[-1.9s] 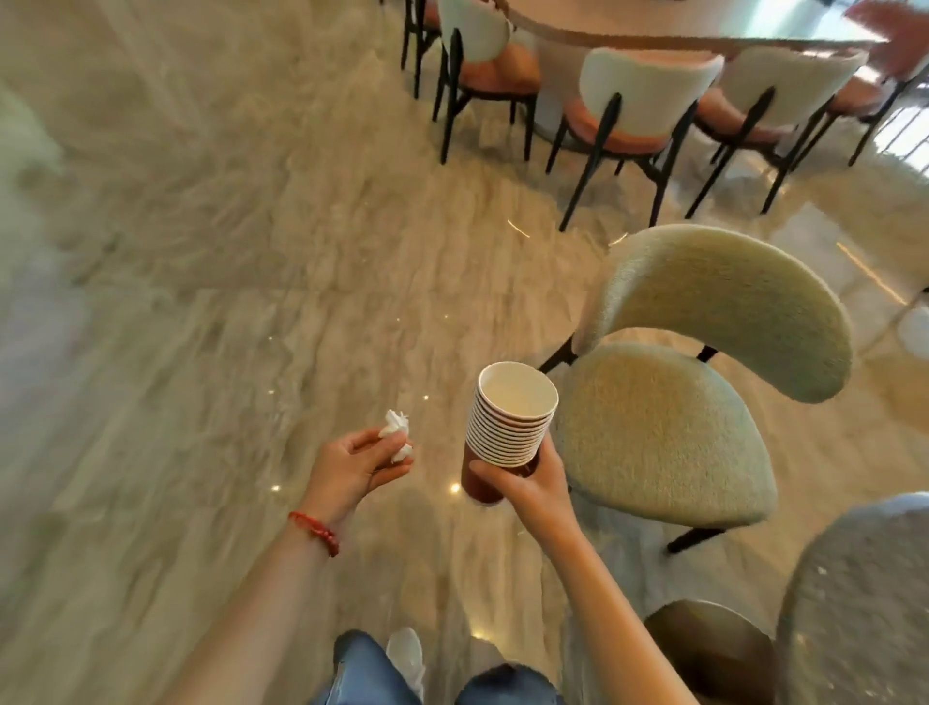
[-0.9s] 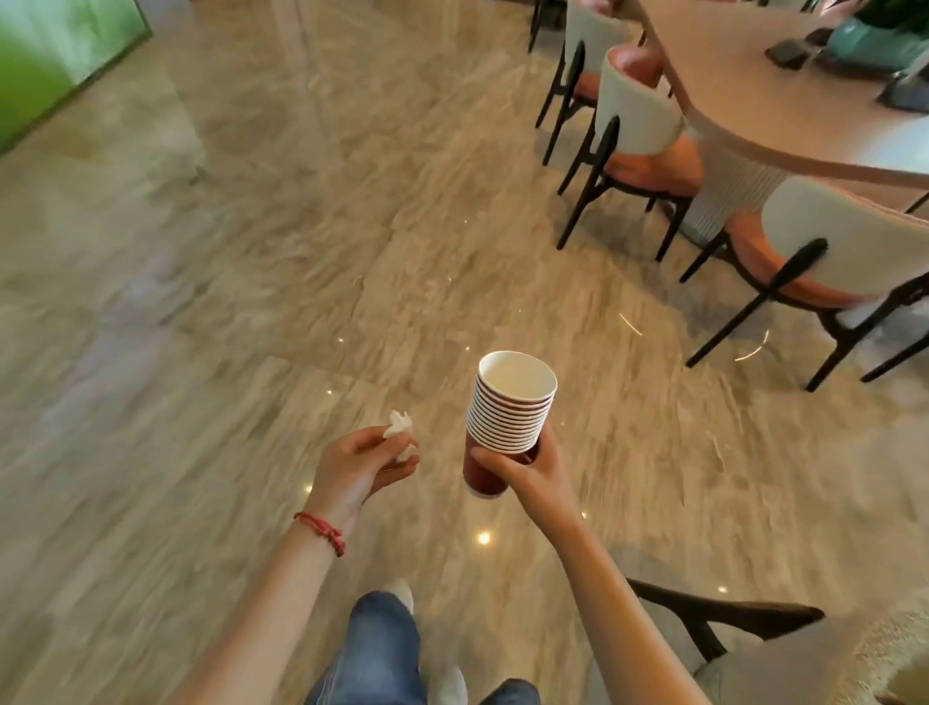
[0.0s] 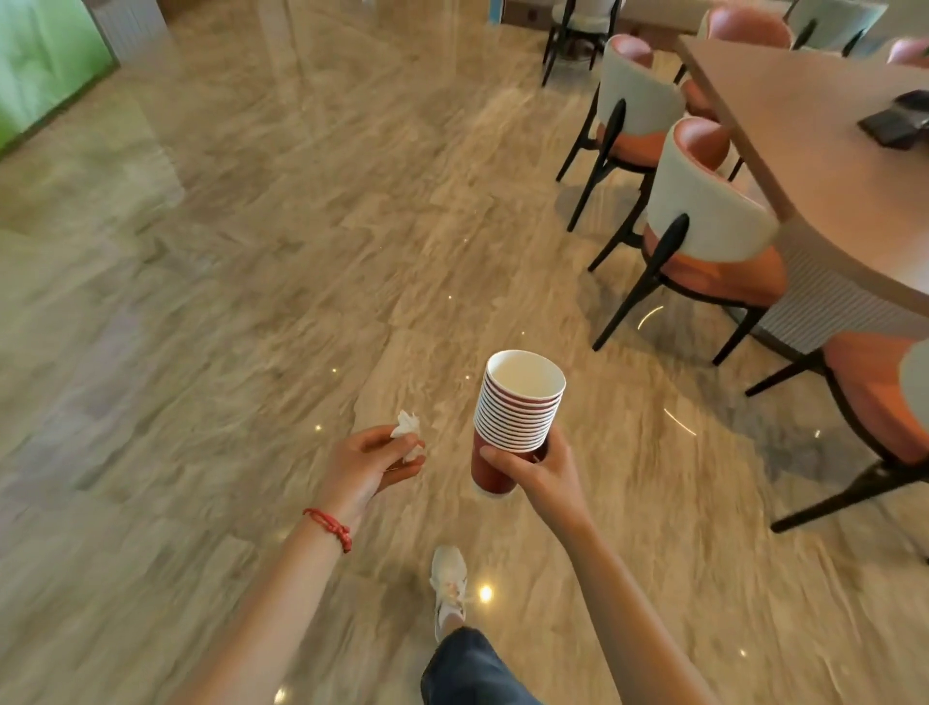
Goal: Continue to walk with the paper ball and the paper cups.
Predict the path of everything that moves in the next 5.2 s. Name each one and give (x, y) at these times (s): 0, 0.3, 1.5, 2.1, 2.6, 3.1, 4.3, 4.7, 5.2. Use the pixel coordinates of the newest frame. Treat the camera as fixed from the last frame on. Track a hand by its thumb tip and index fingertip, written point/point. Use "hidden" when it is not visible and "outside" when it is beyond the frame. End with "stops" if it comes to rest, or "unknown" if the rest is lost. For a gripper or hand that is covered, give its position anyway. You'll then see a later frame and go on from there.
stack of red paper cups: (514, 420) (485, 261) (409, 37) outside outside outside outside outside outside
crumpled white paper ball: (408, 435) (403, 275) (365, 42) outside outside outside outside outside outside
left hand: (413, 437)/(417, 435) (408, 276)/(410, 275) (368, 43)/(369, 42) outside outside outside outside outside outside
right hand: (483, 452)/(507, 415) (462, 283)/(478, 262) (397, 44)/(407, 40) outside outside outside outside outside outside

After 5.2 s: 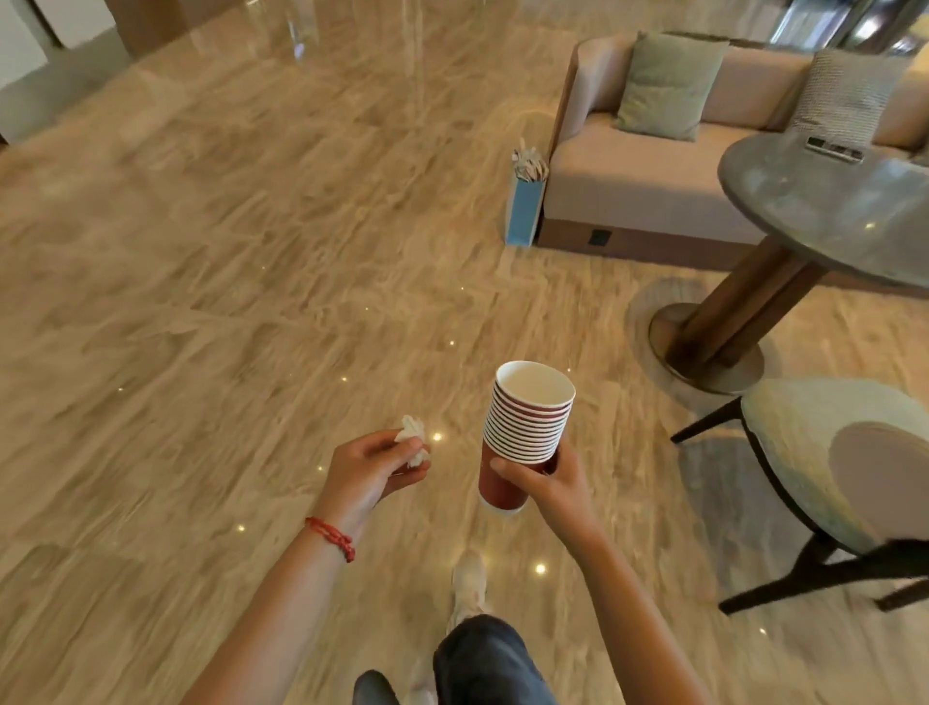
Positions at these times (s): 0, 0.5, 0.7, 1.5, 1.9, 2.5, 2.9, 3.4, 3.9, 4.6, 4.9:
stack of red paper cups: (523, 433) (528, 208) (521, 173) (503, 60) (503, 16) outside outside outside outside outside outside
crumpled white paper ball: (412, 439) (462, 225) (462, 186) (462, 61) (472, 19) outside outside outside outside outside outside
left hand: (419, 440)/(423, 439) (466, 228)/(472, 222) (464, 186)/(466, 186) (464, 61)/(465, 61) (474, 19)/(475, 20) outside outside outside outside outside outside
right hand: (491, 465)/(510, 426) (509, 228)/(519, 208) (505, 186)/(515, 171) (492, 66)/(500, 62) (493, 23)/(502, 14) outside outside outside outside outside outside

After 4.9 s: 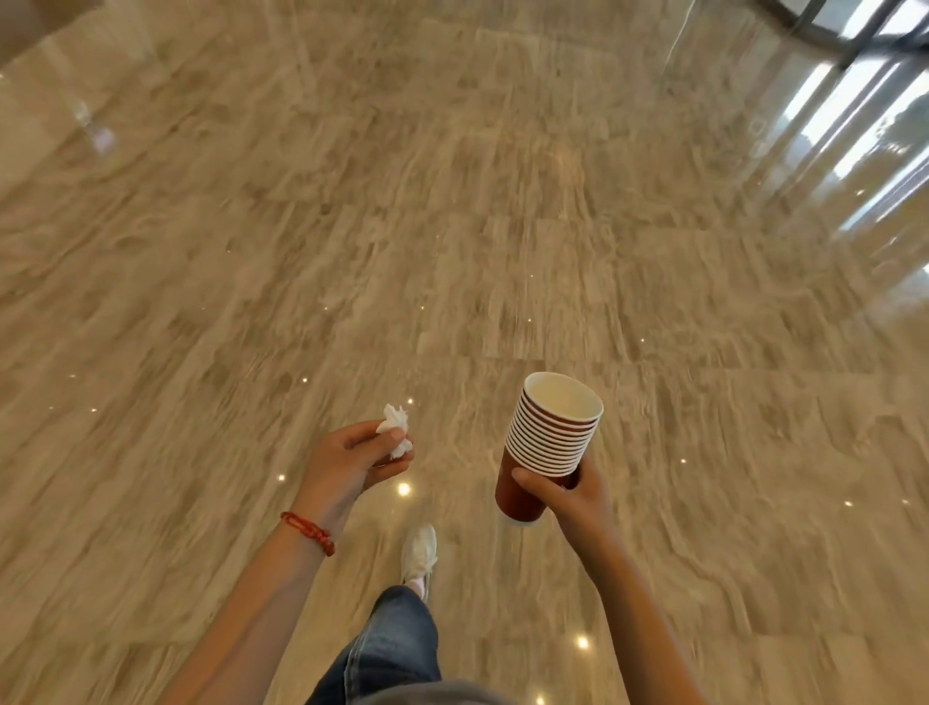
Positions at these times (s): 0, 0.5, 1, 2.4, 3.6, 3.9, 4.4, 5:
stack of red paper cups: (546, 445) (538, 222) (574, 108) outside outside outside outside outside
crumpled white paper ball: (395, 430) (451, 207) (503, 101) outside outside outside outside outside
left hand: (401, 431)/(406, 426) (455, 206)/(458, 207) (506, 99)/(507, 102) outside outside outside outside outside
right hand: (513, 476)/(534, 434) (515, 237)/(533, 222) (558, 117)/(569, 111) outside outside outside outside outside

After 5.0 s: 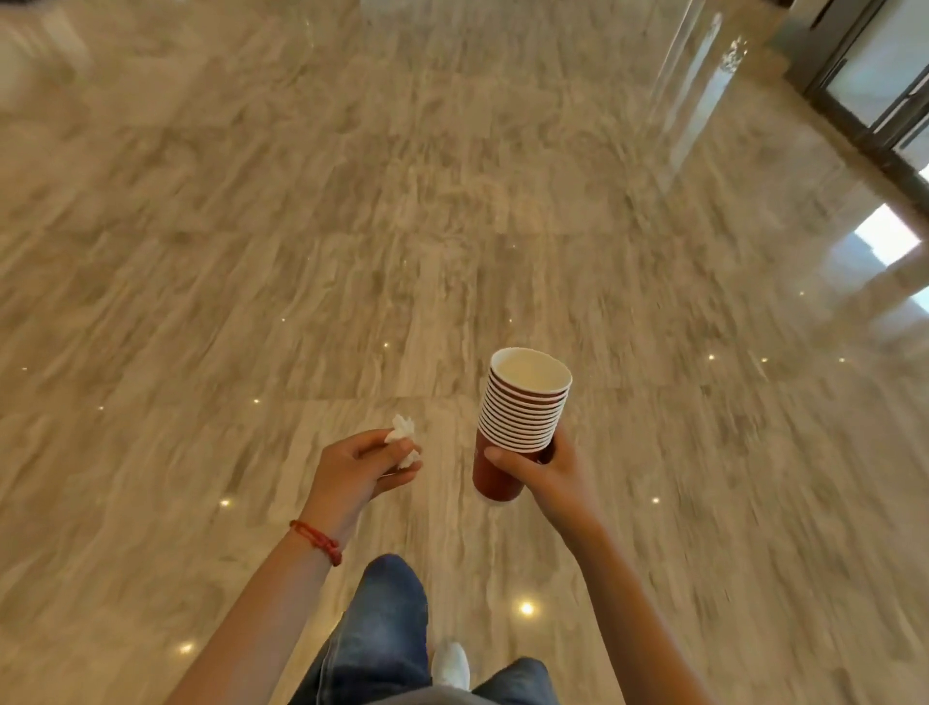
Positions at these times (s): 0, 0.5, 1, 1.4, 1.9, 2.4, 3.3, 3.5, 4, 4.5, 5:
stack of red paper cups: (518, 422) (478, 188) (501, 90) (505, 40) outside outside outside outside outside outside outside
crumpled white paper ball: (404, 440) (398, 193) (443, 94) (456, 32) outside outside outside outside outside outside outside
left hand: (407, 442)/(415, 440) (400, 196)/(404, 191) (446, 94)/(448, 94) (459, 34)/(461, 31) outside outside outside outside outside outside outside
right hand: (487, 456)/(509, 410) (457, 205)/(471, 186) (486, 103)/(497, 87) (492, 43)/(503, 41) outside outside outside outside outside outside outside

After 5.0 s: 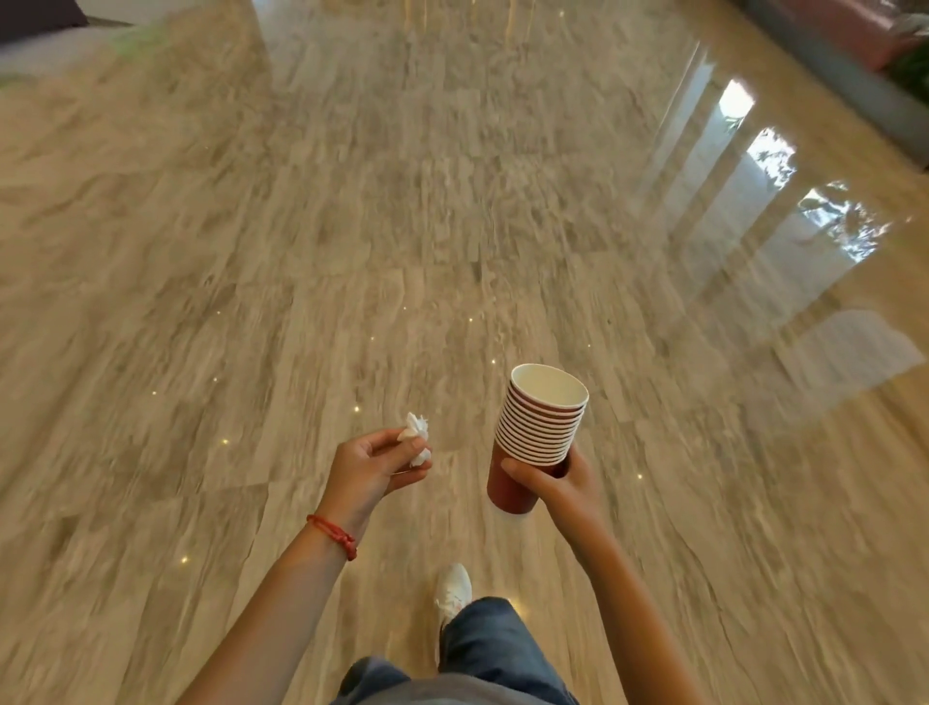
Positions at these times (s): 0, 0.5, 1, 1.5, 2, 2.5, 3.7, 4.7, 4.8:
stack of red paper cups: (534, 436) (509, 231) (512, 120) (539, 51) (571, 31) (608, 21) (799, 39) outside outside
crumpled white paper ball: (417, 438) (433, 227) (454, 110) (499, 49) (541, 20) (585, 9) (776, 20) outside outside
left hand: (422, 438)/(425, 435) (437, 226)/(439, 227) (456, 108)/(458, 112) (501, 47)/(502, 50) (544, 19)/(544, 22) (586, 8)/(587, 13) (775, 22)/(777, 23) outside outside
right hand: (504, 467)/(526, 430) (490, 248)/(503, 227) (496, 132)/(508, 116) (527, 63)/(535, 49) (556, 35)/(568, 33) (592, 24)/(609, 21) (780, 40)/(799, 40) outside outside

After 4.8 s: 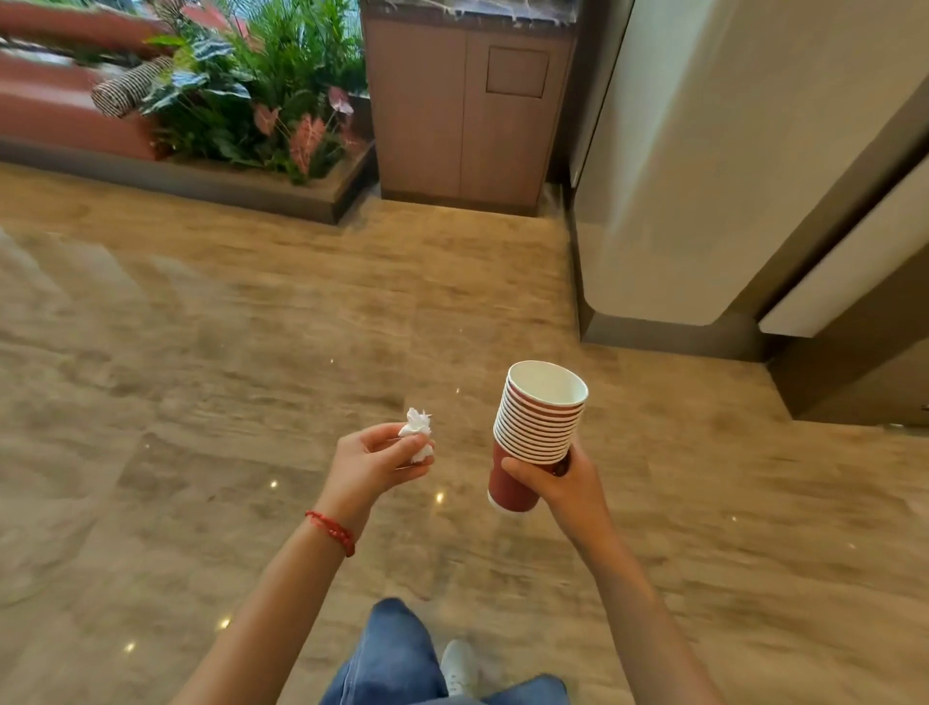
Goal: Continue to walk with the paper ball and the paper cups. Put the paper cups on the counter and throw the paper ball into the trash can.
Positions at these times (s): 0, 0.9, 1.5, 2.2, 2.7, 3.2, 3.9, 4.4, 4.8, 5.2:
stack of red paper cups: (534, 435) (532, 147) (538, 65) (540, 14) outside outside outside stops
crumpled white paper ball: (417, 433) (476, 138) (495, 62) (504, 9) outside outside outside stops
left hand: (424, 437)/(427, 432) (479, 141)/(482, 140) (497, 63)/(499, 62) (505, 10)/(507, 10) outside outside outside stops
right hand: (504, 467)/(525, 433) (514, 158)/(529, 149) (527, 70)/(535, 68) (528, 21)/(537, 16) outside outside outside outside stops

